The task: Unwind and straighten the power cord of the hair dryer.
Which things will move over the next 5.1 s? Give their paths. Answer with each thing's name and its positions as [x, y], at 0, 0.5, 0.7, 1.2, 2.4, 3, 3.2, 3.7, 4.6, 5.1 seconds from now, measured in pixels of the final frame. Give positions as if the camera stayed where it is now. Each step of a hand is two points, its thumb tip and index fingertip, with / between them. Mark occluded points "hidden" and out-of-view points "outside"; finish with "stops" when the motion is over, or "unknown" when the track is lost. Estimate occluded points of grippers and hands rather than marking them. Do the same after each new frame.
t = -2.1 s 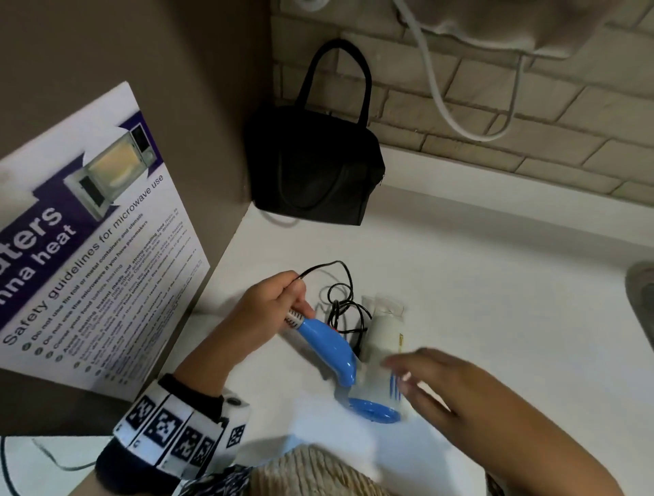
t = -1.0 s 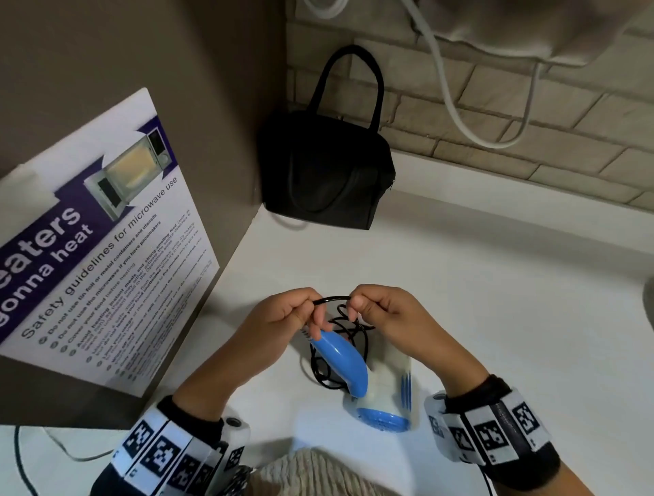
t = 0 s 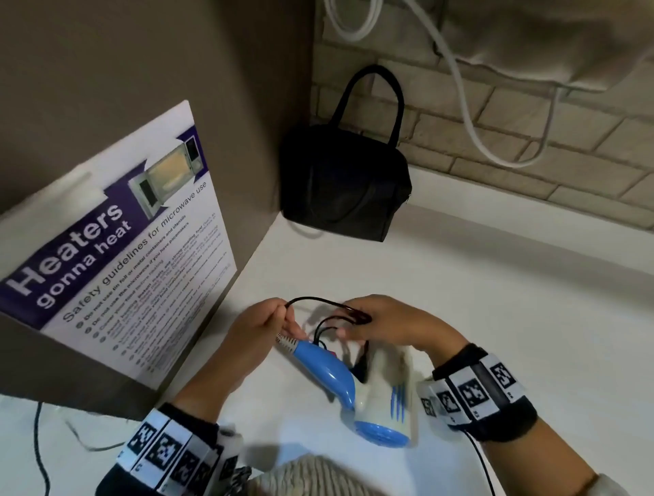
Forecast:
white and blue hair dryer: [380, 393] [373, 396] [375, 396] [372, 395] [351, 390] [349, 392] [354, 390] stops
black hair dryer power cord: [335, 319] [345, 311] [335, 319] [335, 314] [344, 262] [340, 297] [336, 289] [322, 277] [359, 299] [354, 178]
left hand: [282, 306]/[293, 324] [279, 301]/[292, 317] [285, 303]/[302, 317] [258, 337]/[270, 348] [292, 307]/[295, 319] [289, 257]/[300, 285] [263, 245]/[285, 270] unknown
right hand: [336, 334]/[329, 326] [367, 310]/[357, 306] [349, 303]/[341, 300] [379, 289]/[376, 298] [372, 223]/[375, 247] [353, 308]/[355, 323] [363, 294]/[370, 316] [374, 268]/[376, 278] [413, 214]/[407, 236] [440, 182]/[427, 207]

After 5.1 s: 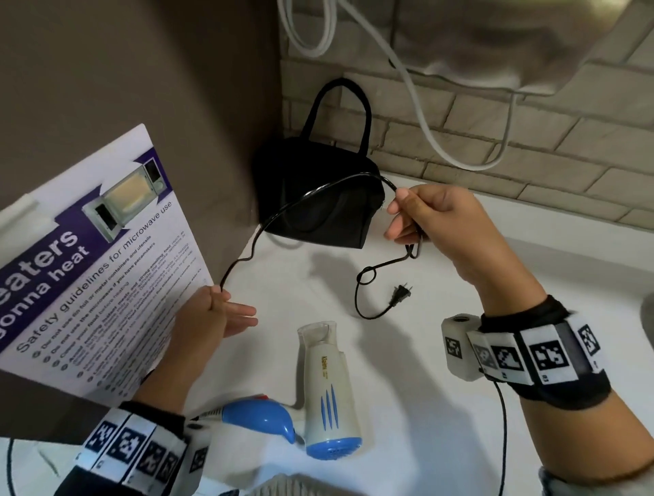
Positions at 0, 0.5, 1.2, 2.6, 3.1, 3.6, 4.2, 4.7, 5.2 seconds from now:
black hair dryer power cord: [319, 189] [322, 215] [350, 267] [286, 265] [282, 284] [253, 199] [337, 266] [261, 196] [286, 304]
left hand: [216, 287]/[230, 300] [220, 298]/[235, 311] [328, 244]/[338, 236] [252, 240]/[264, 256] [279, 226]/[284, 255] [196, 192]/[205, 215] [349, 271]/[348, 261] [257, 199]/[278, 210] [304, 253]/[311, 245]
right hand: [399, 190]/[388, 214] [390, 190]/[382, 208] [330, 242]/[333, 261] [356, 253]/[343, 252] [312, 212]/[284, 228] [333, 252]/[332, 276] [335, 255]/[333, 269] [346, 296]/[345, 321] [376, 276]/[361, 275]

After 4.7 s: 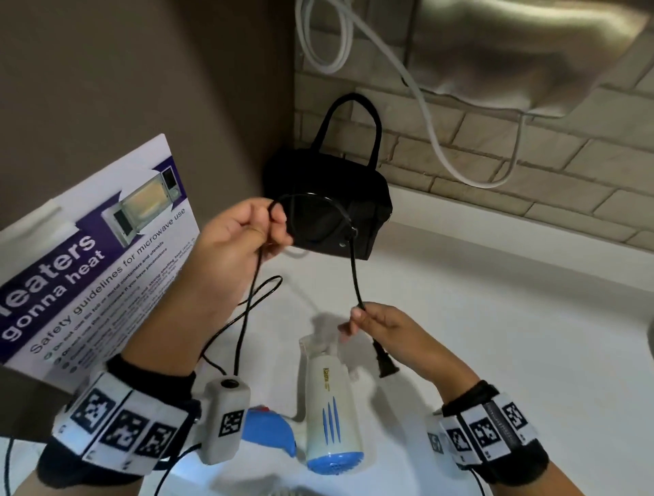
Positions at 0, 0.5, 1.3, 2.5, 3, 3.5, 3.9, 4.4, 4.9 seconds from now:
black hair dryer power cord: [274, 207] [293, 314] [283, 316] [342, 293] [345, 272] [346, 305] [329, 302] [328, 303] [355, 303]
left hand: [271, 210]/[292, 222] [313, 264]/[320, 256] [289, 245]/[302, 252] [338, 275]/[347, 282] [292, 226]/[283, 248] [328, 255]/[332, 280] [303, 249]/[308, 250] [315, 241]/[328, 240] [366, 276]/[374, 248]
right hand: [352, 309]/[351, 333] [384, 290]/[368, 287] [390, 291]/[377, 296] [363, 278]/[357, 298] [396, 262]/[402, 288] [396, 279]/[393, 301] [400, 294]/[408, 300] [395, 299]/[382, 295] [352, 287]/[344, 268]

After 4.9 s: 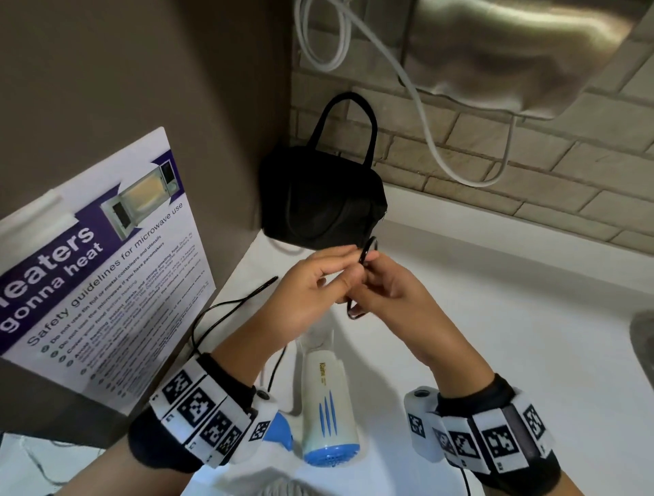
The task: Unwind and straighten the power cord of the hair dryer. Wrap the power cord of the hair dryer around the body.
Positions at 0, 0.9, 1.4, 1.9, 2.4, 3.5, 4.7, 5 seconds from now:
white and blue hair dryer: [325, 407] [325, 407] [325, 407] [325, 407] [325, 407] [335, 417] [259, 380] [262, 378]
black hair dryer power cord: [353, 297] [288, 239] [306, 232] [318, 271] [318, 271] [280, 292] [344, 308] [349, 306]
left hand: [363, 270]/[371, 243] [255, 230]/[267, 242] [284, 241]/[287, 238] [305, 278]/[310, 272] [235, 331]/[235, 340] [254, 301]/[281, 312] [269, 294]/[265, 260] [281, 280]/[297, 203]
right hand: [349, 281]/[341, 263] [443, 278]/[437, 273] [424, 302]/[421, 296] [413, 321]/[405, 319] [368, 346]/[357, 345] [293, 335]/[276, 292] [334, 326]/[327, 338] [363, 329]/[343, 335]

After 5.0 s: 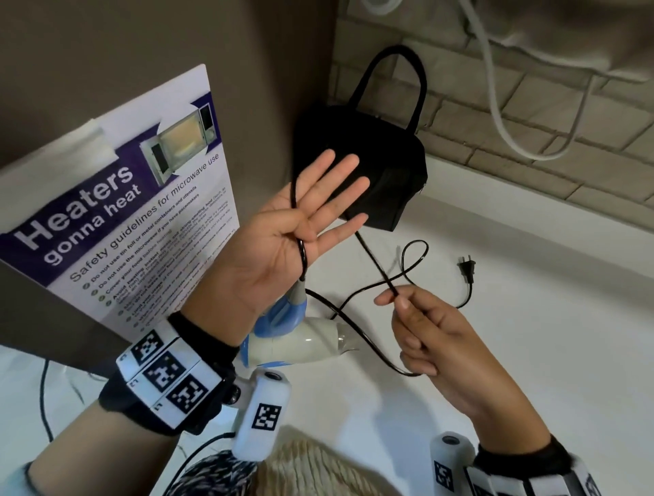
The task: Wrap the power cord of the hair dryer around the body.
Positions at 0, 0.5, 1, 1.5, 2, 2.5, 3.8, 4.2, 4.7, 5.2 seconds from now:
white and blue hair dryer: [290, 339] [294, 331] [298, 333] [301, 329] [301, 319] [299, 324] [302, 309] [306, 315] stops
black hair dryer power cord: [380, 278] [357, 308] [359, 214] [350, 244] [323, 232] [332, 224] [323, 220] [343, 227] [350, 252] [344, 242]
left hand: [319, 241]/[340, 160] [291, 147]/[332, 152] [343, 166]/[373, 177] [367, 213]/[383, 239] [331, 172]/[354, 174] [336, 173]/[361, 173] [321, 166]/[353, 152] [350, 177]/[383, 180] [358, 195]/[401, 219] [354, 191]/[386, 185]
right hand: [400, 301]/[377, 304] [401, 339]/[378, 351] [422, 133]/[406, 165] [342, 132]/[345, 152] [335, 261]/[324, 263] [396, 237]/[390, 251] [368, 298]/[364, 302] [399, 214]/[394, 231] [354, 140]/[361, 154] [340, 264]/[340, 282]

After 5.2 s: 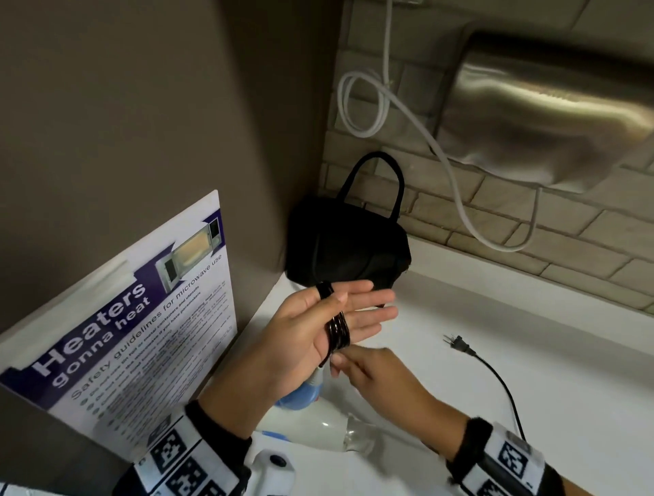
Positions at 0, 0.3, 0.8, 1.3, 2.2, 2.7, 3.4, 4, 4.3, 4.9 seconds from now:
white and blue hair dryer: [305, 420] [306, 420] [302, 423] [303, 430] [302, 426] [303, 427] [305, 436] [298, 434] [283, 414] [295, 405]
black hair dryer power cord: [336, 327] [334, 329] [329, 318] [352, 318] [330, 329] [332, 310] [342, 337] [325, 317] [290, 301] [327, 312]
left hand: [345, 295]/[373, 288] [346, 292]/[372, 295] [331, 279]/[354, 271] [363, 305]/[388, 310] [346, 310]/[367, 296] [340, 298]/[350, 271] [355, 290]/[392, 339] [305, 270]/[307, 293] [275, 263]/[274, 264] [317, 259]/[334, 276]
right hand: [333, 356]/[334, 373] [375, 365]/[372, 373] [347, 428]/[342, 444] [375, 297]/[371, 302] [340, 341]/[327, 340] [362, 375]/[352, 378] [359, 273]/[363, 292] [350, 372]/[362, 356] [373, 416]/[364, 390] [418, 370]/[402, 367]

